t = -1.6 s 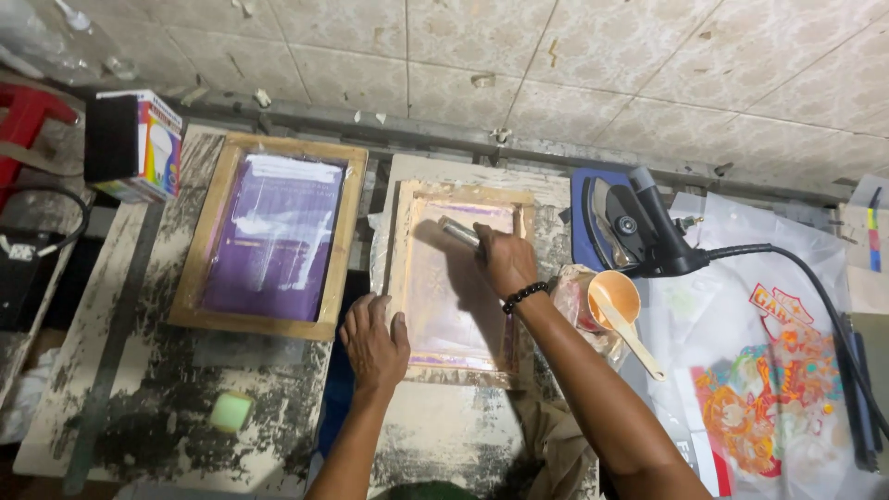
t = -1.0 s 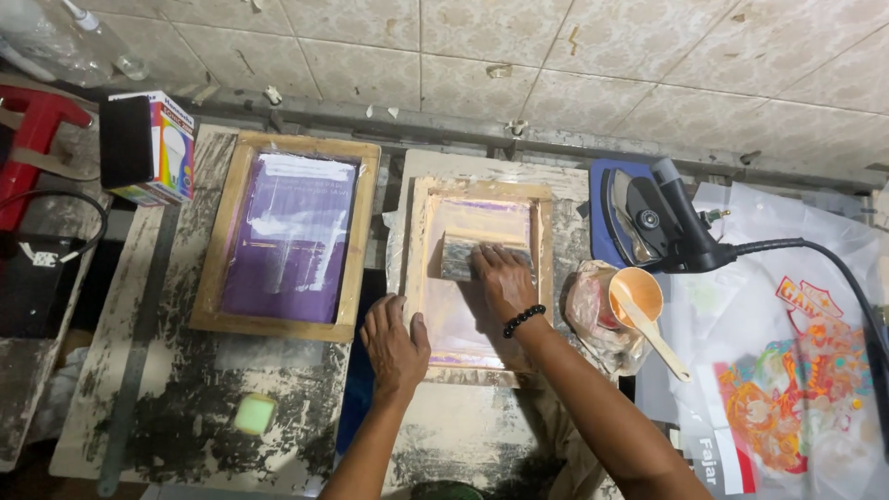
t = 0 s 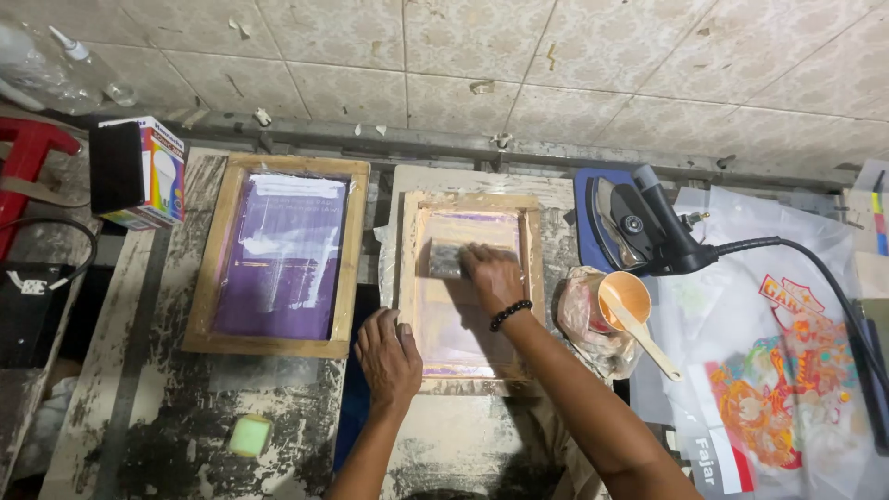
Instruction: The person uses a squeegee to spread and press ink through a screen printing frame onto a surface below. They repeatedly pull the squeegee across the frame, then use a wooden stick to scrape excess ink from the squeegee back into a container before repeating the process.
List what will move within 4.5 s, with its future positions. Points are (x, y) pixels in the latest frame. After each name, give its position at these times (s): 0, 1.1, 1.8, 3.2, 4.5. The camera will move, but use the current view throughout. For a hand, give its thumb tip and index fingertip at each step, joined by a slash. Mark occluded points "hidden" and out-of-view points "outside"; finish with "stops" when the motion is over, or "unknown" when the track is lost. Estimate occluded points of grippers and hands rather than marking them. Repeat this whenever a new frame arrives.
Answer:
dark metal squeegee with ink-covered blade: (468, 261) (459, 286) (461, 244) (458, 326) (470, 304)
right hand: (467, 270)/(464, 264) (480, 289)/(467, 273) (473, 243)/(472, 248) (460, 335)/(461, 334) (488, 320)/(486, 313)

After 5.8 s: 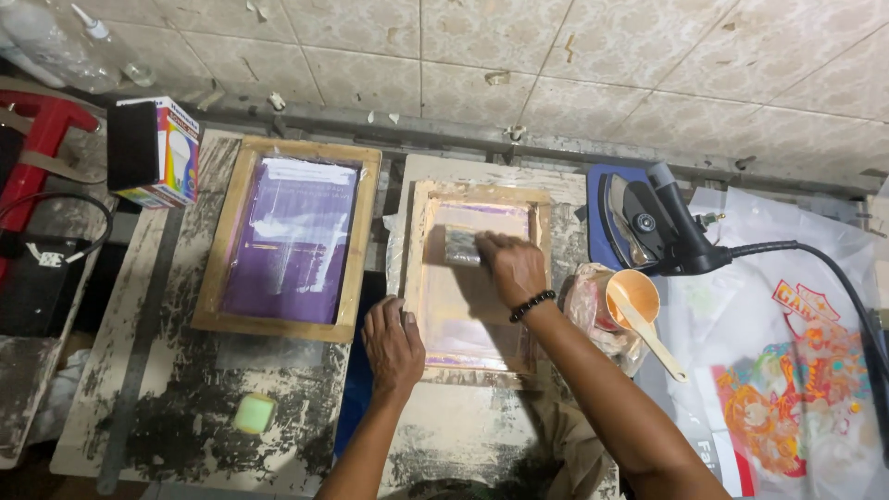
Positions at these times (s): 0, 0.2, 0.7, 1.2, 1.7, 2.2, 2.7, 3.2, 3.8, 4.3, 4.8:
dark metal squeegee with ink-covered blade: (481, 250) (477, 273) (471, 244) (481, 250) (478, 222) (463, 328) (502, 278) (485, 323) (470, 261) (476, 230) (499, 244)
right hand: (483, 256)/(480, 251) (478, 278)/(475, 280) (488, 242)/(487, 247) (490, 262)/(492, 266) (495, 225)/(489, 227) (480, 335)/(479, 334) (509, 299)/(505, 279) (490, 335)/(474, 314) (472, 271)/(475, 254) (476, 237)/(487, 225) (486, 245)/(507, 251)

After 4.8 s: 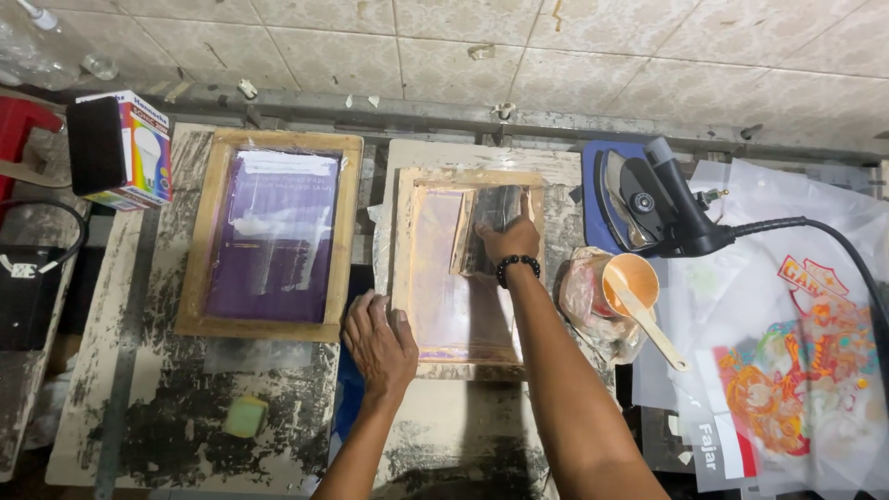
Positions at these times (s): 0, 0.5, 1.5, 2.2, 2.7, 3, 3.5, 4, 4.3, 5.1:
dark metal squeegee with ink-covered blade: (489, 232) (488, 246) (482, 240) (474, 269) (470, 312) (471, 331) (472, 316) (513, 298) (508, 296) (465, 314)
left hand: (399, 313)/(389, 299) (469, 289)/(473, 274) (465, 279)/(465, 262) (446, 280)/(459, 268) (442, 328)/(454, 319) (441, 345)/(453, 334) (451, 308)/(465, 277) (479, 377)/(488, 359) (468, 333)/(469, 319) (423, 258)/(421, 265)
right hand: (475, 233)/(497, 238) (477, 245)/(503, 251) (510, 237)/(509, 236) (513, 269)/(516, 274) (508, 315)/(513, 313) (508, 331)/(513, 332) (504, 347)/(504, 332) (491, 336)/(490, 333) (467, 322)/(463, 333) (678, 355)/(672, 334)

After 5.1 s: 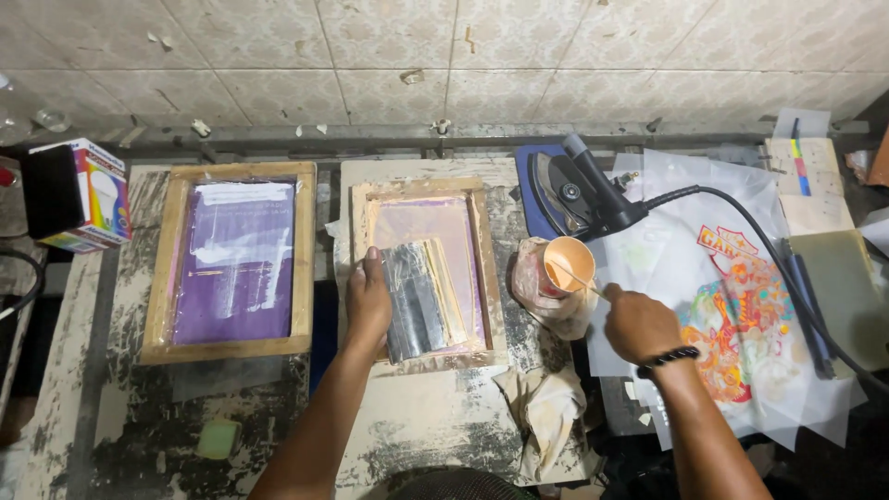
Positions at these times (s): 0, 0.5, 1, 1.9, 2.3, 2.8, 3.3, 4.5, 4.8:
flat wooden stick: (586, 283) (518, 337) (511, 352) (511, 351) (512, 350) (512, 350) (512, 350) (510, 334) (510, 319)
right hand: (615, 315)/(610, 299) (557, 345)/(542, 335) (543, 360)/(531, 347) (545, 357)/(532, 346) (544, 357)/(531, 346) (545, 356)/(533, 348) (545, 356)/(532, 349) (546, 343)/(536, 336) (544, 328)/(535, 320)

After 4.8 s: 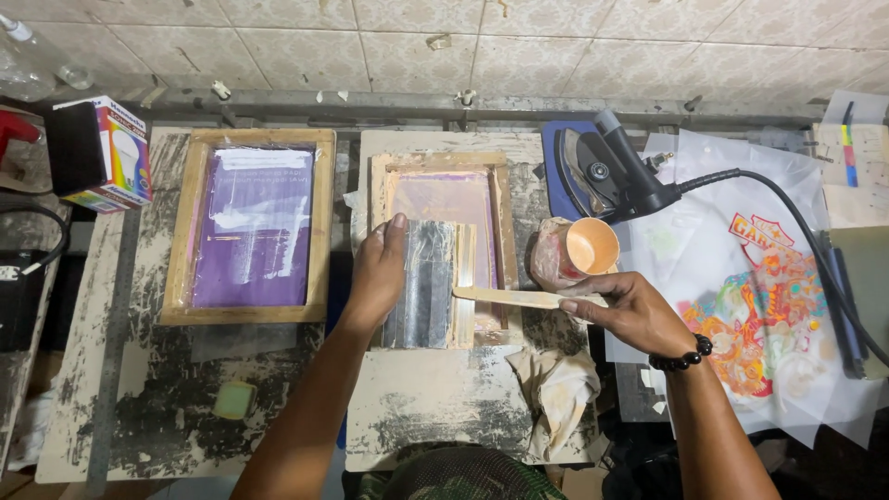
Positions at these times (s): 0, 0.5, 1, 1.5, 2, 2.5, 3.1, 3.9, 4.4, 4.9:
dark metal squeegee with ink-covered blade: (432, 285) (426, 296) (418, 296) (393, 287) (388, 285) (390, 286) (440, 252) (430, 254) stops
flat wooden stick: (531, 299) (531, 269) (527, 223) (452, 233) (452, 233) (480, 264) (589, 259) (557, 330) stops
left hand: (394, 215)/(412, 235) (392, 221)/(411, 253) (375, 233)/(398, 246) (344, 210)/(343, 229) (336, 215)/(334, 232) (327, 226)/(332, 235) (431, 268)/(425, 247) (397, 306)/(410, 300) stops
right hand: (566, 310)/(557, 301) (569, 281)/(560, 270) (550, 241)/(556, 234) (474, 262)/(468, 240) (466, 279)/(463, 255) (491, 308)/(489, 281) (616, 300)/(607, 278) (601, 352)/(584, 333) stops

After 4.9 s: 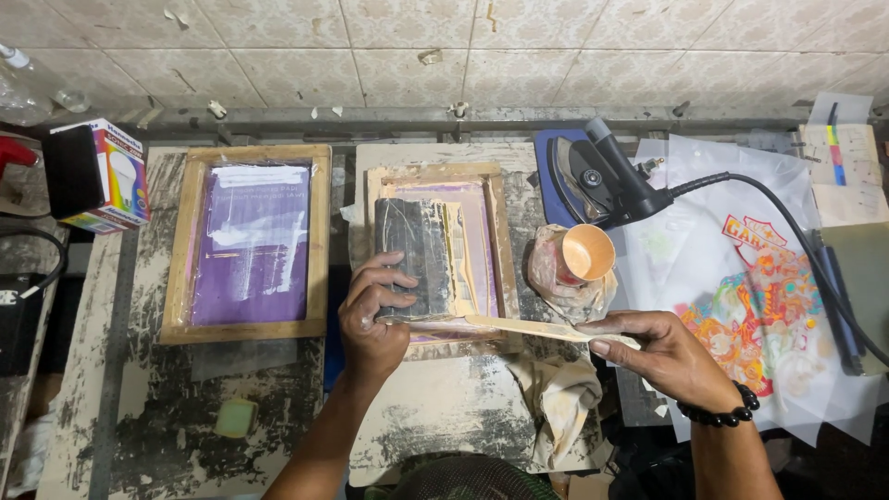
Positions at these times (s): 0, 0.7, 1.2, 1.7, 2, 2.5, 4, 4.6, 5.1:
dark metal squeegee with ink-covered blade: (424, 260) (431, 263) (441, 275) (442, 290) (440, 302) (373, 311) (374, 309) (385, 308) (392, 303)
flat wooden stick: (551, 331) (549, 326) (552, 302) (555, 265) (536, 241) (498, 243) (475, 247) (476, 268) (553, 310)
left hand: (389, 312)/(407, 305) (402, 307)/(411, 310) (410, 313)/(416, 328) (409, 330)/(415, 355) (410, 337)/(409, 363) (352, 357)/(349, 367) (369, 353)/(350, 360) (362, 338)/(358, 359) (383, 335)/(362, 335)
right hand: (595, 349)/(576, 331) (594, 344)/(577, 331) (597, 324)/(581, 311) (598, 288)/(584, 272) (575, 262)/(565, 249) (515, 272)/(514, 261) (480, 290)/(483, 262) (476, 316)/(477, 284) (601, 351)/(582, 328)

